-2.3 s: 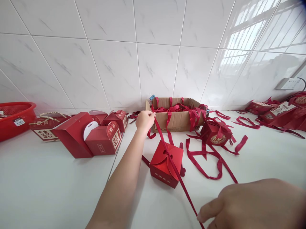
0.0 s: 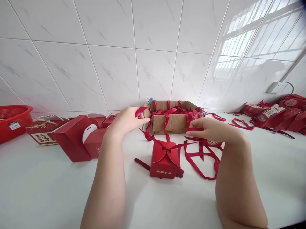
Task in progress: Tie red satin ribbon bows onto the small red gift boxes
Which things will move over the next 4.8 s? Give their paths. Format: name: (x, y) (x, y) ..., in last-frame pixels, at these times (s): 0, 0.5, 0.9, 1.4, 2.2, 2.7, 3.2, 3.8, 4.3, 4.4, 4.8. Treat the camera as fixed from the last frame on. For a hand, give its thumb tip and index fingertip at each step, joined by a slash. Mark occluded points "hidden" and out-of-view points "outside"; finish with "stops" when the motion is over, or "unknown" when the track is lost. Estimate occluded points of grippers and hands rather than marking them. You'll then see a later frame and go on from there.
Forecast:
small red gift box with gold lettering: (165, 160) (161, 144) (162, 150) (162, 151) (163, 151) (162, 151) (161, 151) stops
red satin ribbon: (167, 148) (162, 135) (161, 138) (162, 139) (165, 136) (164, 131) (163, 131) (160, 132) stops
left hand: (149, 120)/(139, 122) (134, 117)/(130, 115) (137, 122)/(135, 118) (157, 133)/(157, 127) (160, 141)/(157, 139) (160, 131)/(160, 129) (161, 129)/(164, 128) (156, 140)/(153, 139) (159, 126)/(162, 118) (161, 123)/(163, 118) (161, 123)/(157, 123)
right hand: (187, 134)/(199, 135) (191, 147)/(203, 139) (189, 145)/(193, 139) (173, 136)/(175, 137) (173, 133)/(166, 133) (169, 133)/(168, 131) (163, 135)/(160, 137) (162, 133)/(160, 138) (161, 137)/(160, 141) (161, 138)/(158, 141) (158, 135)/(157, 140)

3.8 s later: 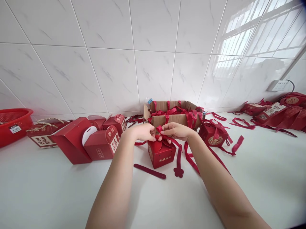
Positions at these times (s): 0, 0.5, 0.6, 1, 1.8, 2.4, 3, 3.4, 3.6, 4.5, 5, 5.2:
small red gift box with gold lettering: (161, 152) (161, 152) (160, 153) (159, 152) (163, 147) (163, 147) (163, 147) (163, 147) (163, 148) (164, 144) (160, 146) (160, 146)
left hand: (156, 141)/(153, 140) (159, 126)/(161, 119) (160, 124)/(163, 118) (161, 124)/(157, 124) (157, 127)/(156, 123) (162, 133)/(161, 128) (161, 132)/(162, 131) (161, 132)/(161, 128) (162, 130)/(162, 127) (164, 134)/(162, 134) (162, 134)/(165, 132) (162, 133)/(165, 133)
right hand: (161, 134)/(161, 139) (161, 138)/(160, 142) (161, 139)/(159, 142) (158, 136)/(157, 141) (161, 130)/(161, 133) (161, 130)/(162, 134) (164, 134)/(164, 132) (163, 133)/(166, 136) (163, 133)/(167, 137) (165, 130)/(164, 132) (166, 132)/(163, 134) (167, 132)/(164, 136)

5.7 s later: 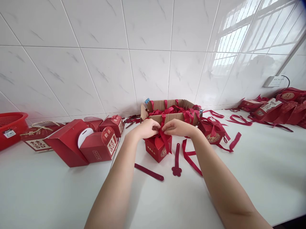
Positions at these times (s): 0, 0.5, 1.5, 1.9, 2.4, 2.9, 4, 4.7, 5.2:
left hand: (157, 133)/(162, 133) (154, 133)/(160, 134) (155, 133)/(157, 125) (154, 134)/(157, 127) (151, 134)/(158, 134) (155, 135)/(156, 136) (157, 131)/(157, 133) stops
right hand: (167, 133)/(161, 135) (168, 133)/(165, 129) (160, 130)/(159, 130) (160, 134)/(159, 135) (159, 133)/(160, 136) (159, 133)/(162, 135) (161, 133)/(163, 133) (162, 137)/(162, 137) (164, 135)/(160, 138)

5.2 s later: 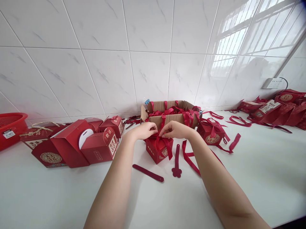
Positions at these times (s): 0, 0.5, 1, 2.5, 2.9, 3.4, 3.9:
left hand: (156, 132)/(156, 134) (156, 132)/(155, 133) (156, 131)/(156, 132) (160, 130)/(158, 131) (164, 135)/(161, 137) (162, 138)/(160, 138) (162, 136)/(161, 136)
right hand: (164, 136)/(160, 139) (166, 139)/(160, 142) (165, 133)/(161, 135) (165, 133)/(169, 135) (164, 131)/(170, 133) (166, 131)/(173, 134) (164, 131)/(170, 134)

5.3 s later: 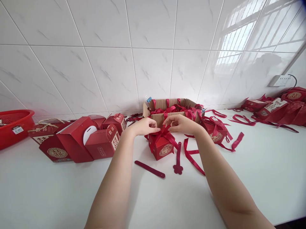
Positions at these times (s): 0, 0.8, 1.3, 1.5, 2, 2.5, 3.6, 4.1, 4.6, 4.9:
red satin ribbon: (162, 132) (161, 133) (161, 133) (162, 133) (160, 135) (161, 136) (168, 133) (168, 135) (167, 136) (164, 134)
left hand: (162, 130)/(154, 132) (160, 131)/(152, 133) (161, 132)/(153, 135) (161, 133)/(153, 134) (159, 132)/(151, 134) (161, 133)/(154, 134) (168, 134)/(164, 135) (167, 137)/(165, 137) (167, 138)/(164, 137) (162, 120)/(162, 119)
right hand: (171, 130)/(164, 127) (164, 132)/(161, 132) (166, 136)/(167, 135) (166, 132)/(171, 132) (160, 134)/(168, 135) (163, 138)/(171, 136) (165, 124)/(176, 127) (166, 128)/(170, 127) (168, 129)/(169, 128) (170, 116)/(172, 119)

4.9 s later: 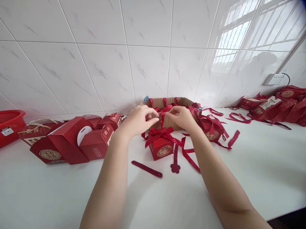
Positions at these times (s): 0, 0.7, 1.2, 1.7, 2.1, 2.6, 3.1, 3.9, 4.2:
small red gift box with gold lettering: (161, 146) (163, 143) (237, 112) (236, 129) (236, 129) (236, 129) (236, 129) (236, 129) (232, 127)
red satin ribbon: (161, 134) (160, 130) (249, 98) hidden hidden hidden hidden hidden hidden
small red gift box with gold emblem and bow: (211, 129) (211, 129) (211, 129) (211, 129) (210, 130) (247, 105) (245, 114) stops
left hand: (158, 120)/(159, 119) (135, 111)/(143, 106) (130, 118)/(145, 96) (139, 122)/(158, 101) (143, 123)/(161, 107) (142, 124)/(160, 103) (145, 126)/(160, 99) (143, 125)/(157, 98) (145, 126)/(160, 100)
right hand: (167, 115)/(169, 118) (170, 145)/(160, 120) (233, 106)/(260, 98) (226, 110)/(247, 104) (197, 127)/(209, 117) (237, 103)/(258, 97) (237, 108)/(262, 102) (247, 125)/(248, 123) (227, 137)/(227, 129)

